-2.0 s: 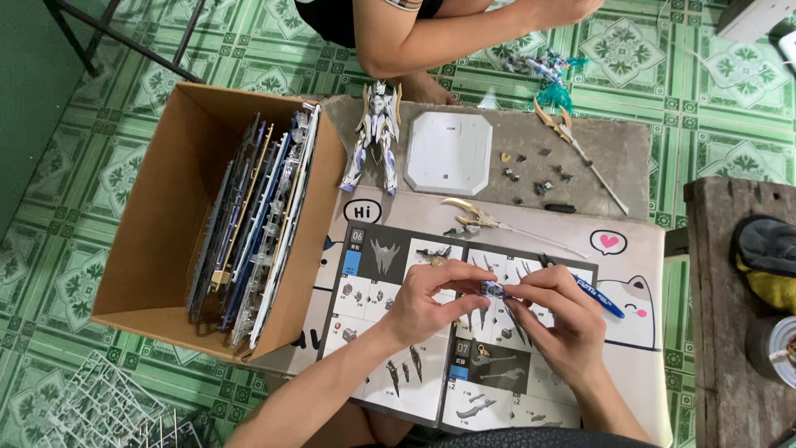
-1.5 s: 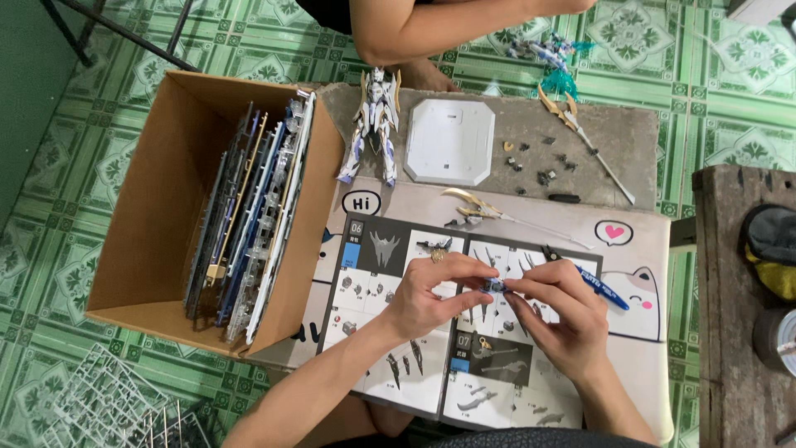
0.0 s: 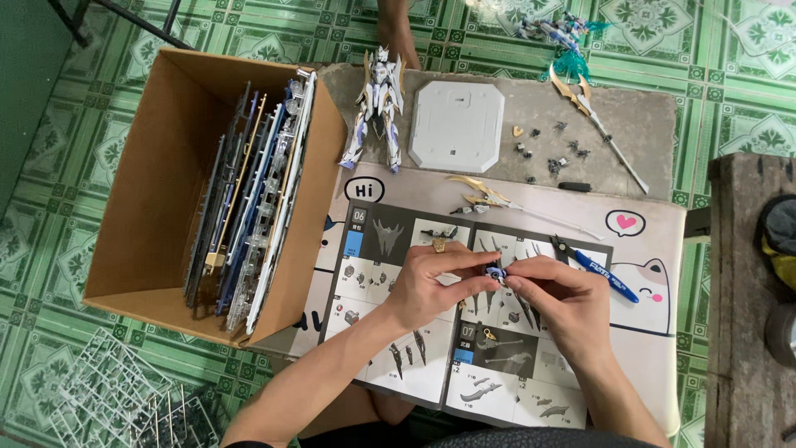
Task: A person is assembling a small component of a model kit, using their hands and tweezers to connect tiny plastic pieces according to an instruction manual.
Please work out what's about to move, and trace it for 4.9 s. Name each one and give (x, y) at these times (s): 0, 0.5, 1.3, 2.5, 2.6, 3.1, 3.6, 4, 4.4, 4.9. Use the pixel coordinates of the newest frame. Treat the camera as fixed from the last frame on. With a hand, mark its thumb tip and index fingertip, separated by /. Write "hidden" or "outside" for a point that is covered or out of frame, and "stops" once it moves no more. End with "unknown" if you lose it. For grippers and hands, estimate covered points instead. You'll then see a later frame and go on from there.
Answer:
blue and white model subassembly: (494, 273) (498, 276) (497, 287) (495, 279) (494, 278) (490, 273) (466, 281) (402, 334) (396, 326) (395, 329)
left hand: (494, 283)/(497, 253) (496, 291)/(502, 261) (494, 301)/(501, 274) (492, 300)/(496, 266) (491, 300)/(495, 266) (491, 285)/(497, 256) (476, 302)/(478, 273) (409, 338)/(417, 320) (400, 336)/(407, 314) (399, 335)/(406, 313)
right hand: (507, 282)/(506, 271) (509, 286)/(512, 276) (511, 293)/(513, 284) (515, 288)/(512, 282) (517, 287)/(514, 283) (501, 284)/(496, 284) (563, 288)/(557, 276) (573, 297)/(569, 280) (444, 254)/(439, 225) (421, 250)/(422, 234)

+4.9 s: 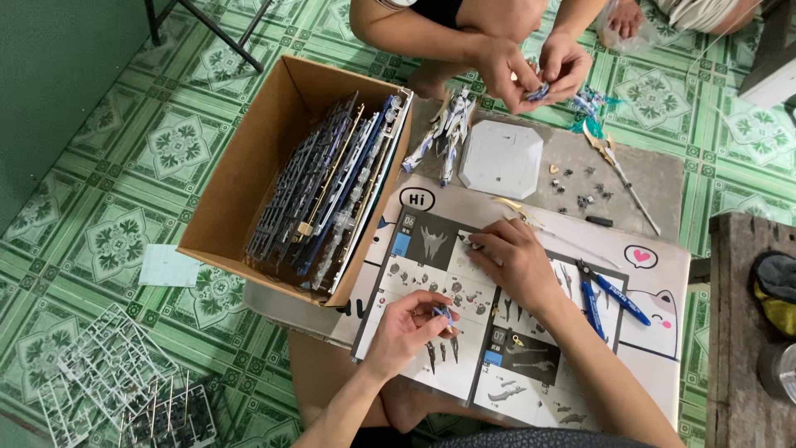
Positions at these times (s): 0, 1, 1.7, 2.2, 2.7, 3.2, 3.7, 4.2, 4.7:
blue and white model subassembly: (442, 316) (543, 263) (554, 264) (554, 268) (559, 277) (560, 280) (554, 281) (558, 284) (560, 284)
left hand: (447, 320)/(452, 304) (554, 270)/(558, 258) (555, 274)/(557, 253) (555, 279)/(558, 254) (554, 289)/(567, 265) (553, 297)/(566, 266) (542, 296)/(561, 268) (551, 294)/(569, 269) (555, 296)/(568, 269)
right hand: (467, 252)/(470, 239) (556, 281)/(556, 269) (568, 274)/(565, 267) (567, 279)/(567, 274) (571, 285)/(572, 276) (575, 286)/(576, 276) (570, 287)/(569, 277) (568, 293)/(577, 282) (576, 297)/(586, 288)

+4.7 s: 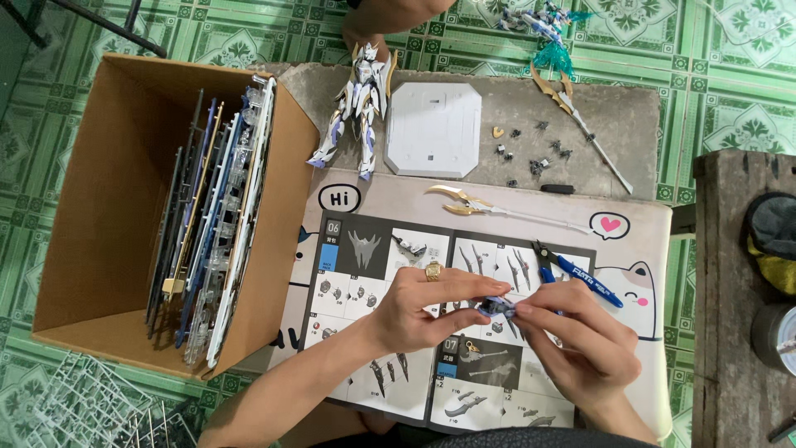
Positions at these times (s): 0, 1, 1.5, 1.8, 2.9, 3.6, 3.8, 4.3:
blue and white model subassembly: (494, 306) (453, 307) (432, 307) (411, 349) hidden outside outside outside
tiny blue armor piece: hidden (512, 304) hidden hidden outside outside outside outside
blue-handled nippers: (560, 268) (560, 268) (560, 268) (560, 268) (561, 273) (604, 426) outside outside
left hand: (489, 320)/(499, 289) (489, 316)/(490, 303) (467, 305)/(468, 301) (443, 353)/(443, 352) outside outside outside outside
right hand: (515, 317)/(524, 308) (525, 306)/(521, 301) (547, 300)/(538, 289) (560, 310)/(562, 296) (554, 316)/(586, 271) outside/(589, 397) outside outside

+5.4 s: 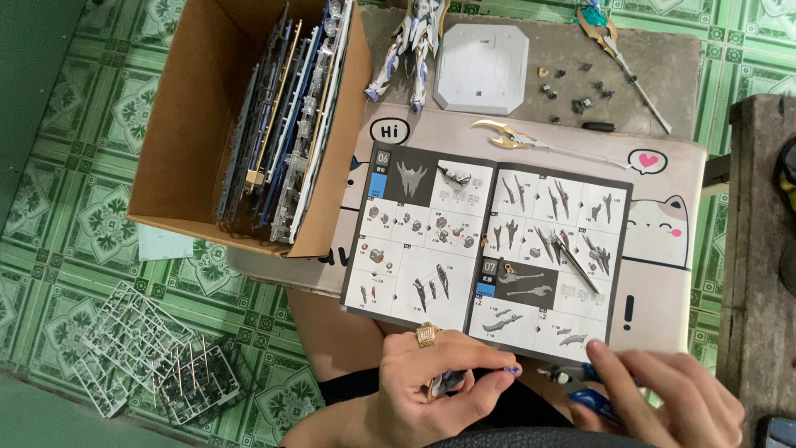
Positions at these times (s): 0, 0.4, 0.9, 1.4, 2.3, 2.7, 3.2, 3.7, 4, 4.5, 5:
blue and white model subassembly: (446, 383) (442, 388) (441, 392) (441, 390) (445, 386) (439, 369) (437, 369) (435, 357) (433, 356) (431, 353) (436, 348)
blue-handled nippers: (588, 387) (578, 392) (569, 396) (569, 391) (568, 386) (580, 382) (575, 377) (567, 372) stops
left hand: (509, 370)/(510, 363) (504, 369)/(509, 364) (505, 373)/(508, 371) (504, 372)/(507, 364) (505, 376)/(510, 358) (505, 377)/(505, 358) (503, 378)/(506, 360) (503, 376)/(506, 360) (499, 369)/(503, 357) (499, 366)/(503, 354) (490, 370)/(500, 366)
right hand: (568, 393)/(591, 344) (564, 399)/(583, 342) (556, 404)/(577, 356) (557, 392)/(581, 354) (554, 390)/(577, 346) (568, 393)/(576, 331) (558, 393)/(563, 324) (553, 393)/(557, 322) (552, 390)/(556, 323) (549, 387)/(557, 324) (554, 380)/(563, 323)

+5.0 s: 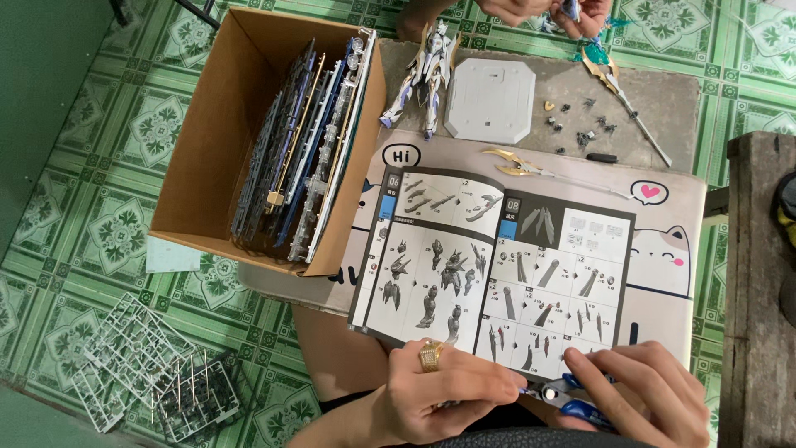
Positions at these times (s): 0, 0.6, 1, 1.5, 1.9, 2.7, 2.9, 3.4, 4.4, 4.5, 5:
blue and white model subassembly: (449, 372) (454, 368) (474, 374) (482, 401) (481, 401) (485, 400) (485, 398) (482, 392) stops
tiny blue armor piece: (522, 391) (521, 350) (543, 350) (563, 376) (564, 375) (564, 370) (563, 367) (560, 371) (562, 368) stops
blue-handled nippers: (573, 398) (577, 372) (596, 371) (603, 395) (604, 399) (599, 394) stops
left hand: (502, 396)/(512, 391) (504, 358)/(511, 358) (535, 361)/(534, 350) (554, 379)/(553, 376) (554, 380)/(554, 375) (554, 377)/(554, 375) (556, 375)/(553, 369) (552, 374)/(552, 372) stops
right hand: (562, 406)/(570, 350) (560, 385)/(579, 333) (592, 384)/(578, 326) (611, 409)/(566, 352) (616, 411)/(565, 355) (608, 406)/(569, 354) (604, 404)/(571, 355) (610, 406)/(570, 352) stops

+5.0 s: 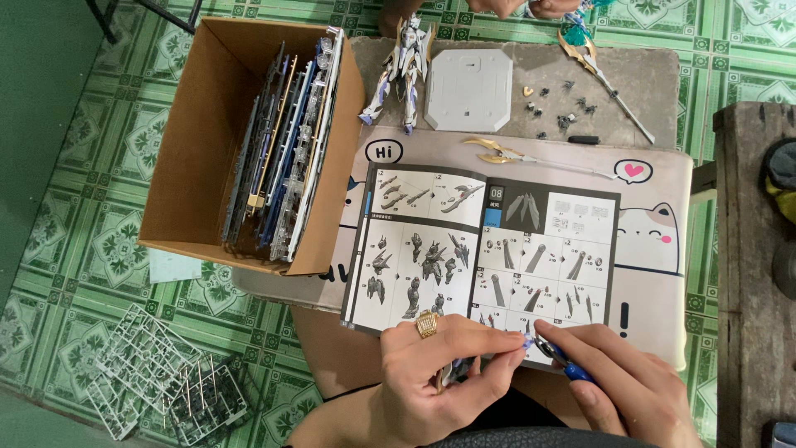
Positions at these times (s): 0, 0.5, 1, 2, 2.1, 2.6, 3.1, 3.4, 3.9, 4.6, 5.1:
blue and white model subassembly: (453, 371) (459, 372) (459, 372) (452, 353) (452, 354) (459, 396) (458, 394) (459, 394) (460, 381) (452, 384) (452, 403)
tiny blue armor piece: (527, 342) (530, 342) (530, 341) (525, 370) (528, 372) (539, 378) (539, 368) (539, 365) (534, 374) (533, 383) (540, 395)
blue-handled nippers: (570, 366) (573, 367) (573, 367) (581, 383) (582, 384) (576, 382) (571, 381) (571, 382) (571, 385) (579, 403) (572, 406)
left hand: (518, 347)/(516, 345) (523, 349)/(520, 346) (520, 349)/(520, 344) (516, 367)/(521, 360) (516, 370)/(522, 362) (527, 385)/(530, 377) (530, 375)/(529, 364) (528, 373)/(527, 364) (522, 373)/(521, 373) (533, 399)/(521, 385) (530, 408)/(528, 400)
right hand: (577, 381)/(541, 328) (579, 384)/(542, 329) (576, 381)/(545, 333) (572, 408)/(572, 330) (573, 409)/(573, 331) (575, 397)/(553, 331) (576, 396)/(544, 332) (571, 396)/(546, 331) (560, 382)/(578, 335) (564, 400)/(585, 341) (564, 387)/(572, 342)

